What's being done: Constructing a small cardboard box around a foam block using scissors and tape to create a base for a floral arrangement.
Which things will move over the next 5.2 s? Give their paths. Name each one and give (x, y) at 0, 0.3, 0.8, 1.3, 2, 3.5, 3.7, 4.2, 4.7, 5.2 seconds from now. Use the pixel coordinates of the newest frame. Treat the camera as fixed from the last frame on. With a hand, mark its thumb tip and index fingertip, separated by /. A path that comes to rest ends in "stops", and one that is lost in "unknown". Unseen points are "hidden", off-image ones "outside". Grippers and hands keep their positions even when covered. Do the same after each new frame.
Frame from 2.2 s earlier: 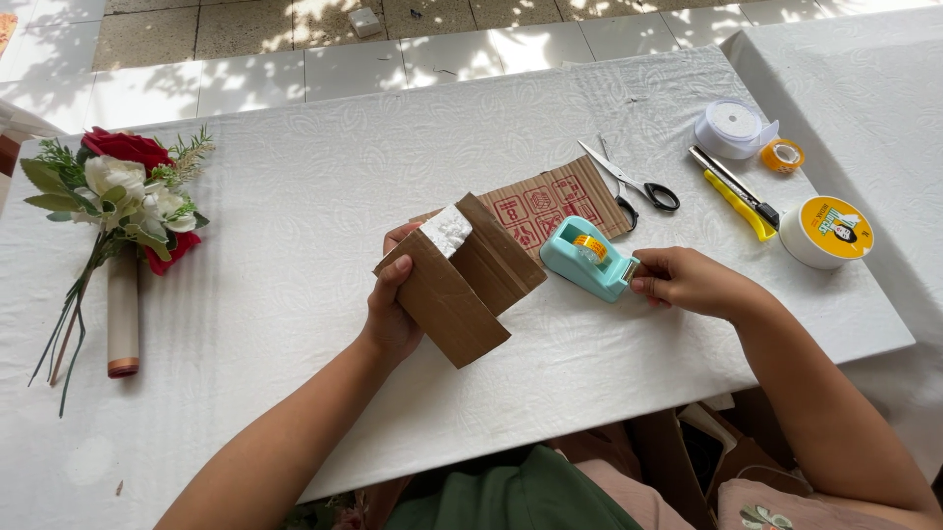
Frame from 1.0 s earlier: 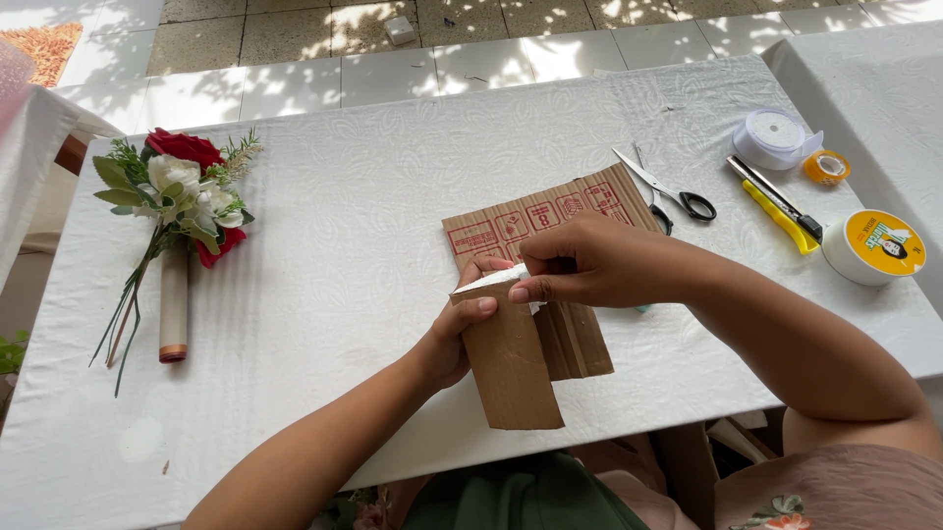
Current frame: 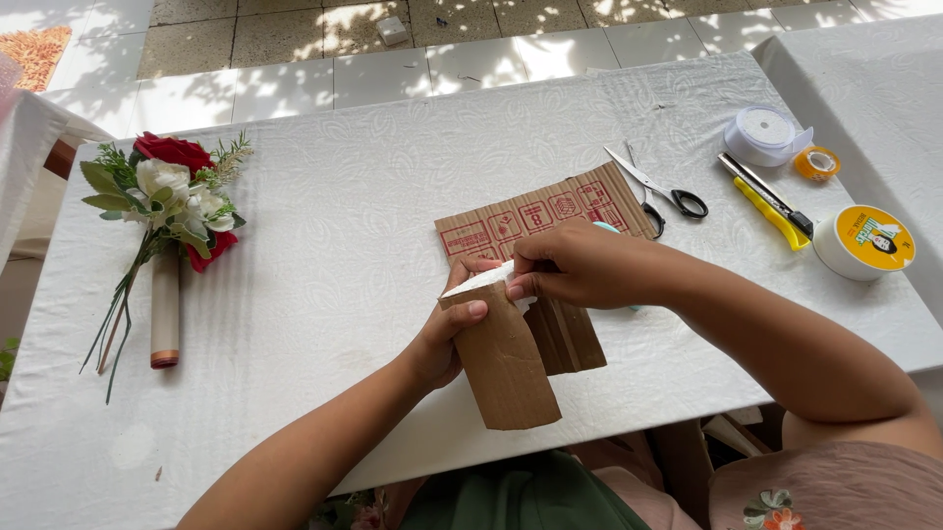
folded plain brown cardboard: (516, 350) (520, 354) (521, 358) (511, 348) (508, 308) (524, 303) (524, 300) (520, 309) (479, 289) (512, 312)
white foam block: (489, 280) (492, 284) (504, 289) (492, 286) (468, 278) (529, 326) (532, 326) (520, 312) (479, 289) (512, 316)
left hand: (482, 307)/(494, 265) (491, 317)/(496, 269) (467, 315)/(492, 272) (431, 317)/(486, 257) (486, 360)/(448, 259) (567, 374)/(517, 316) (577, 371)/(533, 313) (557, 349)/(519, 306) (537, 329)/(448, 279) (532, 381)/(467, 299)
right hand: (511, 294)/(536, 289) (516, 295)/(542, 293) (508, 300)/(555, 276) (564, 269)/(569, 274) (558, 260)/(543, 214) (531, 297)/(510, 288) (528, 297)/(511, 286) (546, 286)/(510, 280) (538, 324)/(547, 308) (583, 338)/(591, 322)

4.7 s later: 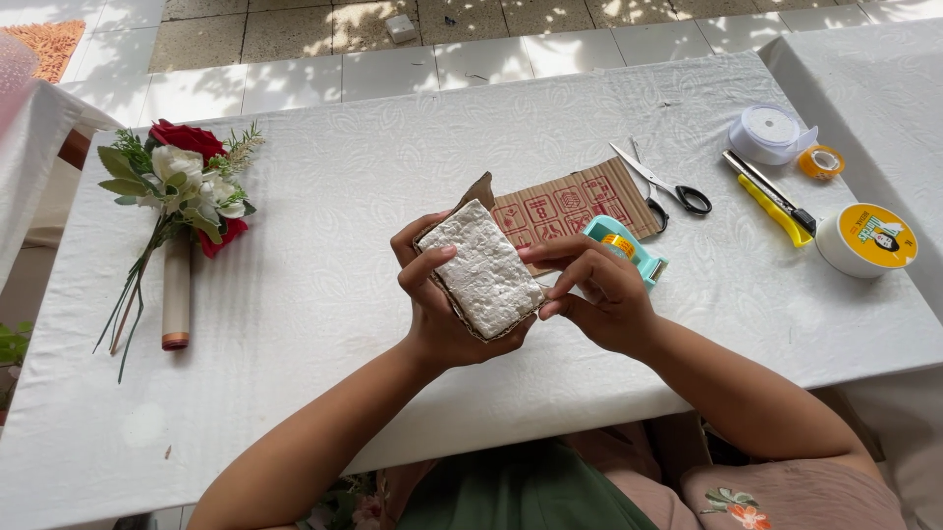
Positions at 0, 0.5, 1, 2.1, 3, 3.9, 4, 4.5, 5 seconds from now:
folded plain brown cardboard: (480, 271) (512, 293) (517, 316) (532, 257) (527, 283) (535, 294) stops
white foam block: (480, 271) (512, 297) (517, 312) (513, 270) (487, 304) stops
small yellow tape roll with clear hub: (619, 246) (619, 246) hidden hidden hidden (610, 240) (608, 240) (607, 239) (603, 228)
mint green tape dispenser: (622, 250) (622, 250) (622, 250) (622, 250) (622, 250) (622, 250) (622, 250) (598, 236) (592, 237)
left hand: (536, 312)/(451, 259) (530, 361)/(469, 276) (526, 352)/(468, 303) (516, 317)/(464, 206) (498, 357)/(491, 274) (503, 350)/(487, 282) stops
right hand: (537, 307)/(546, 292) (581, 321)/(589, 306) (594, 291)/(604, 273) (519, 320)/(562, 267) (501, 339)/(492, 344) (613, 255)/(630, 242) (611, 255)/(629, 240) (607, 247)/(626, 239) (602, 239)/(620, 229)

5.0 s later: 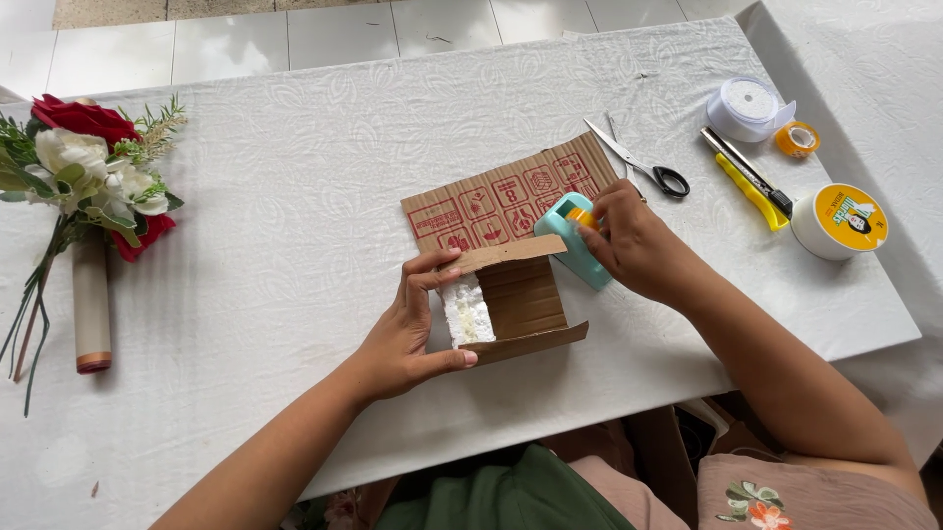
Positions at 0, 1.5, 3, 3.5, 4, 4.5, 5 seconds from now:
folded plain brown cardboard: (517, 296) (496, 289) (486, 287) stops
white foam block: (466, 309) (460, 309) (445, 314) (453, 311) (451, 312) stops
small yellow tape roll with clear hub: (582, 218) (497, 326) (468, 337) (478, 339) (474, 348) stops
mint green tape dispenser: (576, 240) (546, 242) stops
right hand: (581, 229)/(600, 218) (494, 361)/(471, 313) (477, 360)/(441, 348) (487, 368)/(451, 349) (483, 371)/(453, 354) (480, 372)/(460, 355) (473, 373)/(451, 354)

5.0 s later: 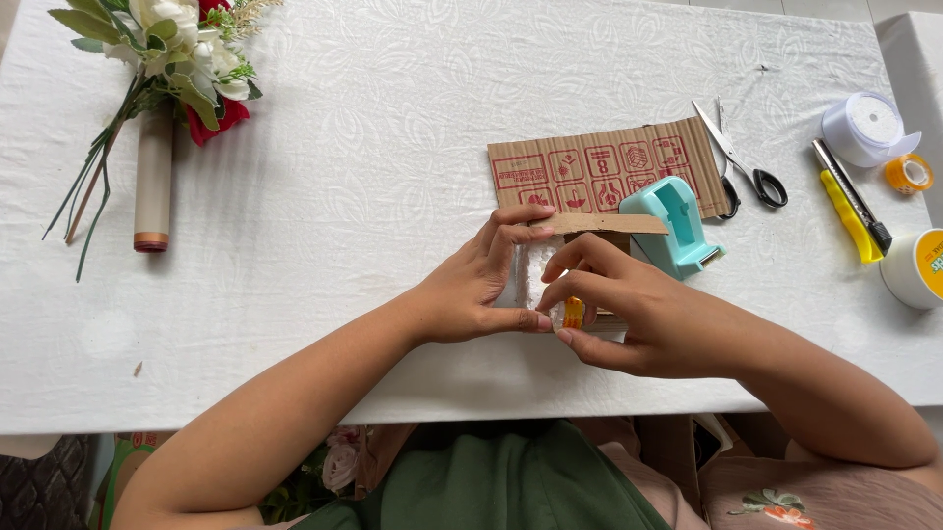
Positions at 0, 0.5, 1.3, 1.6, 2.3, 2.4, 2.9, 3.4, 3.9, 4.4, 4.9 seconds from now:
folded plain brown cardboard: (592, 247) (592, 246) (593, 245) (596, 245) (598, 281) (601, 284) (606, 296) (605, 290) (600, 277) (598, 265) (597, 264)
small yellow tape roll with clear hub: (569, 312) (563, 305) (564, 299) (565, 297) (567, 288) (571, 293) (576, 260) (583, 247) (594, 217) (563, 180) (557, 180)
left hand: (558, 328)/(554, 238) (555, 328)/(551, 239) (556, 327)/(553, 237) (560, 330)/(551, 237) (565, 319)/(552, 239) (559, 315)/(557, 234) (566, 315)/(554, 235) (565, 312)/(549, 248) (562, 312)/(547, 232) (567, 313)/(542, 240) (566, 309)/(534, 242)
right hand: (562, 336)/(539, 311) (561, 329)/(538, 308) (572, 325)/(548, 298) (573, 326)/(550, 292) (582, 309)/(550, 283) (588, 320)/(550, 300) (567, 282)/(562, 274) (578, 270)/(553, 258) (588, 257)/(564, 243) (557, 219)/(549, 187) (555, 218)/(536, 196)

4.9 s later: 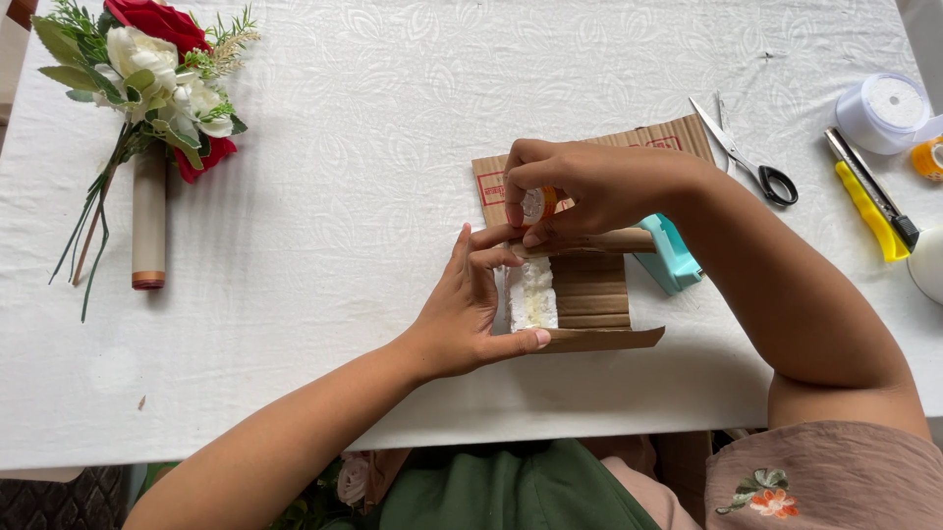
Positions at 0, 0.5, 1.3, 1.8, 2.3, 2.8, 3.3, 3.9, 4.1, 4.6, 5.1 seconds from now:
folded plain brown cardboard: (582, 290) (584, 294) (597, 315) (612, 372) (614, 374) (612, 374) (607, 363) (616, 372) (614, 374) (600, 351) (597, 341)
white foam block: (532, 291) (531, 293) (540, 330) (528, 371) (536, 377) (537, 372) (542, 375) (544, 384) (542, 385) (542, 336) (542, 311)
small yellow tape roll with clear hub: (538, 205) (538, 207) (554, 233) (570, 326) (573, 308) (574, 303) (571, 272) (577, 290) (576, 298) (563, 224) (612, 268)
left hand: (552, 339)/(517, 270) (553, 344)/(534, 261) (549, 377)/(556, 301) (553, 407)/(569, 398) (557, 410)/(569, 398) (552, 426)/(569, 391) (546, 447)/(568, 362) (570, 379)/(546, 332) (572, 391)/(556, 332) (564, 439)/(540, 357) (585, 439)/(545, 334)
right hand: (537, 244)/(517, 221) (532, 242)/(515, 223) (543, 271)/(522, 242) (562, 390)/(541, 331) (560, 365)/(537, 314) (562, 359)/(536, 310) (560, 321)/(529, 277) (560, 347)/(536, 295) (561, 354)/(536, 302) (553, 265)/(528, 240) (591, 303)/(574, 269)

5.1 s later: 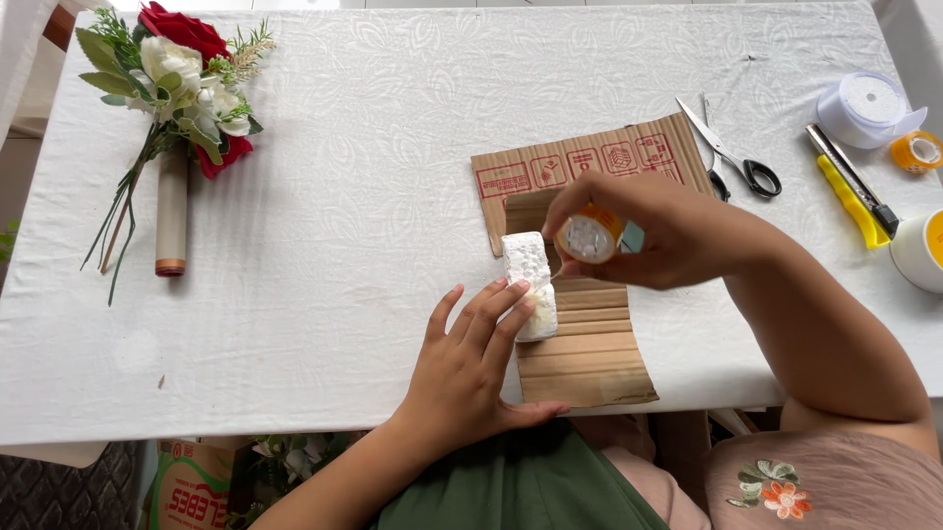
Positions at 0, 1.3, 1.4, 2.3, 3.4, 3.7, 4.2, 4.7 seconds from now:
folded plain brown cardboard: (581, 312) (579, 295) (580, 295) (572, 250) (577, 251) (577, 252) (582, 280) (583, 286)
small yellow tape roll with clear hub: (588, 236) (734, 345) (740, 342) (592, 304) (561, 279) (562, 279) (562, 251) (562, 228)
left hand: (571, 406)/(531, 305) (542, 443)/(545, 349) (558, 410)/(539, 355) (539, 333)/(531, 321) (538, 350)/(540, 335) (543, 322)/(532, 332) (536, 314)/(535, 326) (539, 323)/(533, 328)
right hand: (571, 270)/(553, 237) (693, 377)/(692, 349) (701, 374)/(696, 346) (576, 330)/(554, 306) (551, 313)/(533, 273) (547, 312)/(532, 272) (550, 274)/(533, 240) (542, 265)/(537, 223)

